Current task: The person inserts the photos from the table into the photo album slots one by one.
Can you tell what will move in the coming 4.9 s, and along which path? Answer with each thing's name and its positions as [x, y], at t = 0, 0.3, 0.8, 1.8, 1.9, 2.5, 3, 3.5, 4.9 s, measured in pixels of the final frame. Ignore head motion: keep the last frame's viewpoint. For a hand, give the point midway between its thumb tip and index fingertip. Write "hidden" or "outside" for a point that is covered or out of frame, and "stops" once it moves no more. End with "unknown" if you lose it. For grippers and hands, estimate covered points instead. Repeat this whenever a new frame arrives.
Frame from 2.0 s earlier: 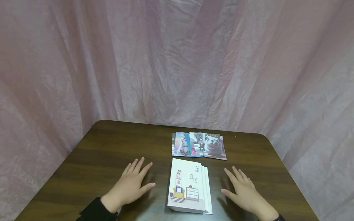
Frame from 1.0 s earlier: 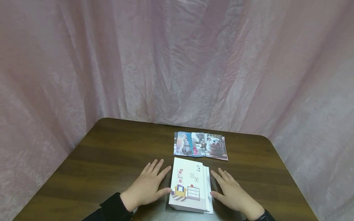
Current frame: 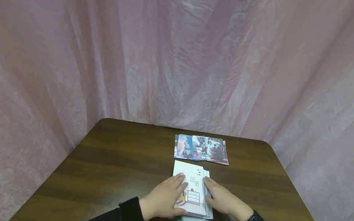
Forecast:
white photo album: [191, 189] [191, 189] [191, 189] [191, 187] [191, 187] [190, 187] [186, 186] [179, 185] [175, 186]
left hand: [186, 197] [186, 197] [185, 197] [186, 195] [187, 193] [186, 182] [165, 177] [149, 164] [143, 186]

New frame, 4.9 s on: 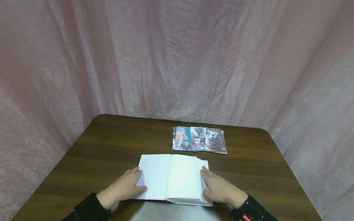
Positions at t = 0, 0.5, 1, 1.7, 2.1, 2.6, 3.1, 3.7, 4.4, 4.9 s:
left hand: [143, 180] [143, 182] [154, 180] [176, 186] [178, 188] stops
right hand: [200, 180] [200, 181] [200, 181] [200, 181] [200, 180] [200, 179] [210, 154] [213, 135] stops

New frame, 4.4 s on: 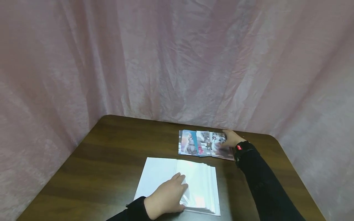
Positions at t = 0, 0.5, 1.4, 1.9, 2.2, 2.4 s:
photo of a fluffy white pet with a crown: [221, 145] [221, 145] [221, 145] [225, 140] [228, 137] [224, 135]
right hand: [219, 138] [217, 140] [222, 135] [232, 126] [235, 123] [234, 121]

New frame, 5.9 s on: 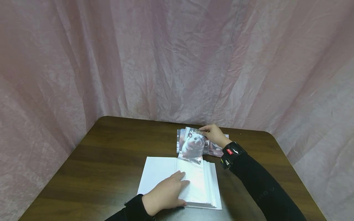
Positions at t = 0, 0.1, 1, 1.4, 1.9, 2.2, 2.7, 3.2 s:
photo of a fluffy white pet with a crown: [192, 145] [192, 146] [191, 159] [191, 164] [191, 170] stops
right hand: [199, 131] [198, 132] [193, 143] [192, 148] [191, 153] [189, 151] [186, 151] [185, 153]

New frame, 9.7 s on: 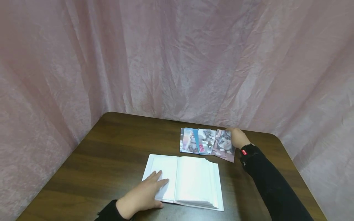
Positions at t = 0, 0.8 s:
photo of a gray and white cat: [224, 145] [215, 135]
right hand: [228, 133] [221, 119]

